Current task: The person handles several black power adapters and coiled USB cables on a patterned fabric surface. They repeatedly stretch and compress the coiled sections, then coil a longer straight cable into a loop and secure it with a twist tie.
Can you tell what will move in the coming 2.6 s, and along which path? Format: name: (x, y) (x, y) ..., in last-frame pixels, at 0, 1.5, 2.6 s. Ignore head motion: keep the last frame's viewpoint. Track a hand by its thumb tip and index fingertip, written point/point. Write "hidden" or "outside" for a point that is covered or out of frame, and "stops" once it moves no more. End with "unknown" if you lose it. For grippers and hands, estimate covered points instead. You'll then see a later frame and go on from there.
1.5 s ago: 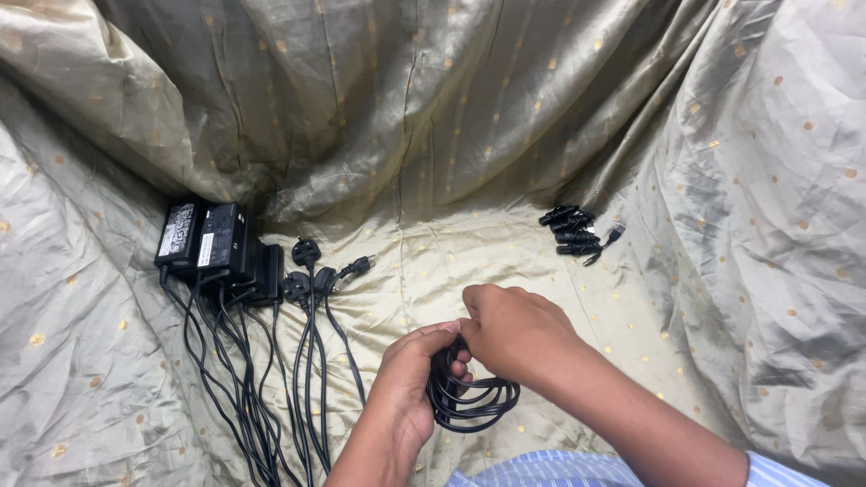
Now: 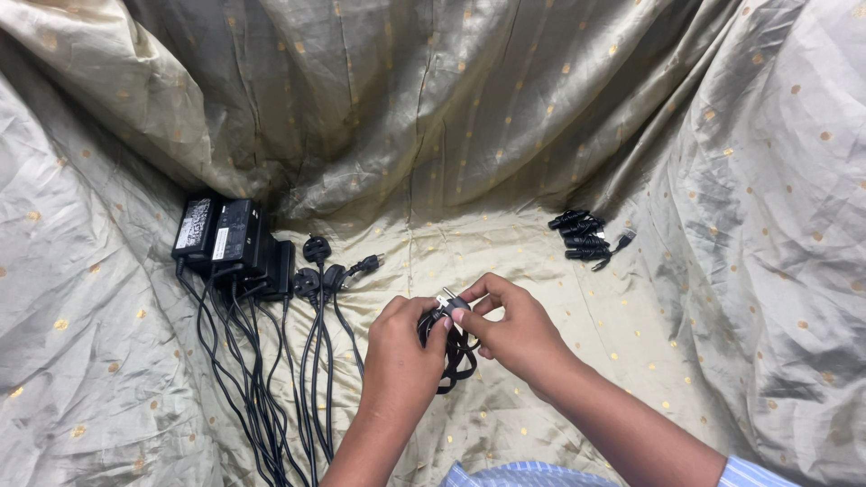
coiled black cable: (451, 345) (493, 324) (582, 235)
left hand: (444, 321)/(436, 305) (494, 312)/(480, 290) (367, 341)/(359, 329)
right hand: (457, 311)/(462, 306) (522, 291)/(507, 299) (615, 238)/(630, 237)

